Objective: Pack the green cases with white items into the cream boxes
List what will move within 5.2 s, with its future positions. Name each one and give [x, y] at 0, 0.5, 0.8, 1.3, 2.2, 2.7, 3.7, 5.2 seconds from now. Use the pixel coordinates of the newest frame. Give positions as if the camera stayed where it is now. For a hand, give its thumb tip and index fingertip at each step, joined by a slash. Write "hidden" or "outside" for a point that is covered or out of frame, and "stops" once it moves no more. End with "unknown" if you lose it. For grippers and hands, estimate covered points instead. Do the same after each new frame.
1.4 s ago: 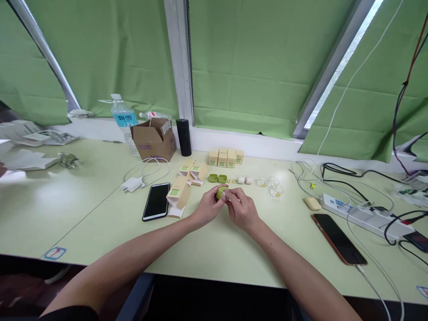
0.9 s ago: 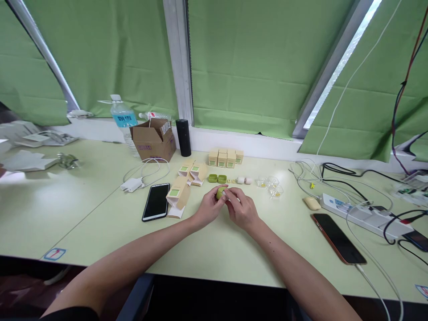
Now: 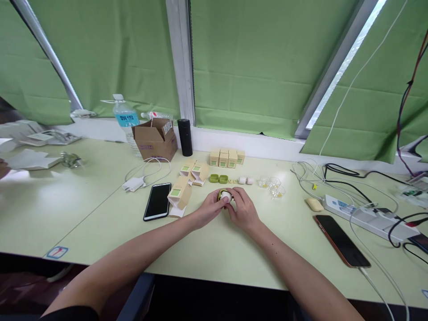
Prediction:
green case lid: [222, 195] [222, 194] [223, 194] [223, 194] [218, 184] [221, 186] [223, 190] [226, 192]
small white cylindrical item: [226, 196] [226, 196] [227, 196] [227, 193] [222, 185] hidden hidden hidden
clear plastic case base: [278, 192] [278, 192] [278, 192] [278, 192] [255, 195] [227, 199] stops
left hand: [230, 198]/[232, 194] [228, 197]/[231, 194] [228, 197]/[231, 194] [223, 193]/[228, 191] [219, 187]/[218, 178] [221, 190]/[219, 180] [224, 193]/[223, 183] [229, 199]/[222, 188]
right hand: [227, 201]/[225, 189] [227, 201]/[225, 189] [227, 201]/[225, 188] [226, 198]/[228, 187] [258, 200]/[258, 200] [229, 206]/[232, 192] [226, 204]/[230, 195] [228, 200]/[232, 193]

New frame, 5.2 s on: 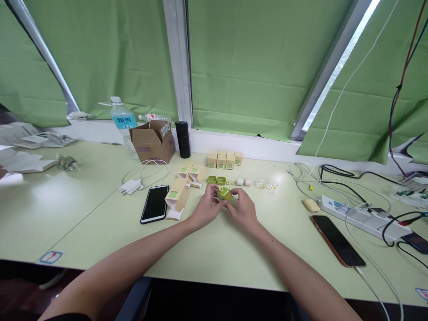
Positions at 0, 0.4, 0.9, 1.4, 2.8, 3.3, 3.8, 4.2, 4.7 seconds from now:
green case lid: [224, 193] [222, 191] [230, 192] [233, 192] hidden hidden hidden hidden hidden
clear plastic case base: [224, 202] [223, 197] [230, 198] [232, 198] hidden hidden hidden hidden hidden
cream box with green label: [177, 195] [177, 195] [177, 195] [177, 201] [226, 190] stops
left hand: [227, 200]/[220, 190] [223, 195]/[218, 192] [217, 194]/[217, 184] [188, 193]/[185, 178] [218, 196]/[222, 188] [222, 198]/[222, 189] [223, 199]/[223, 188] [229, 215]/[226, 183] [224, 201]/[222, 185]
right hand: [226, 202]/[230, 194] [226, 201]/[228, 189] [231, 197]/[234, 193] [235, 199]/[236, 192] [234, 202]/[230, 188] [230, 201]/[230, 188] [229, 198]/[230, 188] [233, 194]/[234, 184] [230, 198]/[230, 186]

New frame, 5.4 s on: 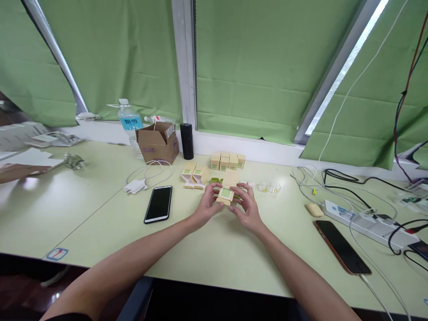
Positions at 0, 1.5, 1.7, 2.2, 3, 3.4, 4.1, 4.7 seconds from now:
green case lid: hidden hidden [236, 195] [236, 195] [238, 195] [246, 187] [233, 196] [229, 200]
clear plastic case base: hidden hidden [235, 202] [236, 202] [237, 201] [242, 191] hidden hidden
cream box with green label: [227, 192] [222, 189] [217, 189] [223, 197] [225, 198] [226, 202] [228, 205] [228, 205]
left hand: [225, 202]/[222, 188] [225, 199]/[215, 189] [219, 194]/[210, 184] [221, 203]/[214, 183] [223, 199]/[227, 190] [224, 197]/[226, 193] [221, 200]/[228, 188] [223, 200]/[228, 187]
right hand: [230, 205]/[230, 189] [226, 214]/[220, 198] [234, 204]/[233, 186] [236, 203]/[238, 186] [238, 201]/[237, 190] [242, 194]/[246, 181] [235, 204]/[234, 190] [234, 203]/[227, 201]

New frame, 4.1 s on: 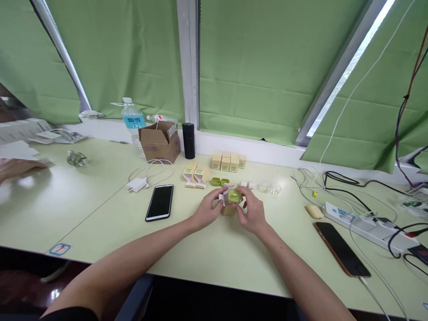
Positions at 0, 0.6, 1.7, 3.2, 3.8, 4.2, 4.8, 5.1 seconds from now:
left hand: [222, 199]/[229, 188] [224, 200]/[228, 187] [224, 201]/[229, 186] [226, 200]/[226, 198] [223, 202]/[225, 199] [223, 206]/[225, 205] [219, 206]/[224, 209] [215, 203]/[223, 196]
right hand: [235, 204]/[235, 190] [234, 203]/[228, 200] [233, 199]/[229, 201] [236, 202]/[234, 195] [236, 203]/[233, 203] [236, 205]/[233, 207] [237, 204]/[236, 217] [239, 204]/[240, 217]

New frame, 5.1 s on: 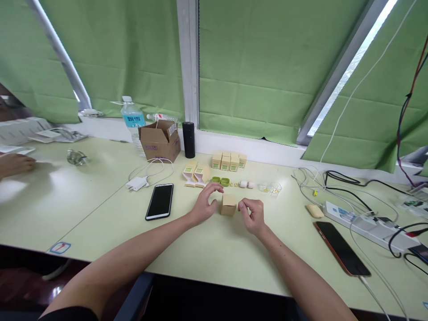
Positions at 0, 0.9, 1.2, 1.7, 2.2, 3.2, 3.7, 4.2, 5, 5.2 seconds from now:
cream box with green label: [229, 205] [232, 197] [232, 197] [239, 184] [245, 168] [243, 165] stops
green case lid: [216, 180] [216, 180] [216, 180] [216, 180] [216, 180] [216, 180] [216, 180] [216, 180] [216, 189] [218, 187]
left hand: [215, 202]/[223, 195] [223, 223]/[235, 228] [223, 223]/[234, 230] [222, 223]/[234, 230] [223, 223]/[234, 230] [225, 223]/[235, 230] [224, 220]/[234, 225] [213, 184]/[214, 175] [218, 195]/[219, 185] [219, 195]/[221, 184]
right hand: [239, 203]/[240, 216] [241, 192]/[237, 190] [237, 198]/[237, 189] [241, 189]/[244, 178] [247, 171]/[249, 164] [251, 174]/[247, 171] [237, 206]/[235, 206] [235, 205]/[233, 203] [230, 197]/[228, 193] [230, 194]/[228, 192]

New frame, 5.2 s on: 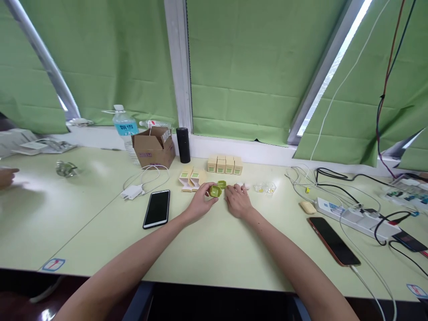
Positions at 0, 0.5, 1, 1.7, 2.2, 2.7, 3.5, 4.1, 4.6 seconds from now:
green case lid: [215, 191] [218, 194] [220, 198] [222, 198] [224, 200] [225, 203] [225, 207] [225, 204] [229, 202]
small gold ring fitting: [227, 187] [236, 197] [236, 195] [232, 196] [229, 199] [227, 203] [224, 206] [221, 208] [221, 200]
left hand: [216, 198]/[217, 187] [221, 201]/[220, 190] [223, 205]/[221, 192] [221, 201]/[225, 192] [222, 203]/[226, 194] [224, 206]/[228, 197] [226, 209]/[230, 201] [225, 206]/[228, 197] [227, 206]/[222, 198]
right hand: [227, 197]/[225, 194] [238, 196]/[234, 193] [237, 193]/[236, 190] [233, 199]/[230, 197] [232, 201]/[229, 200] [231, 203]/[226, 204] [230, 204]/[226, 209] [231, 204]/[224, 207] [228, 207]/[226, 195]

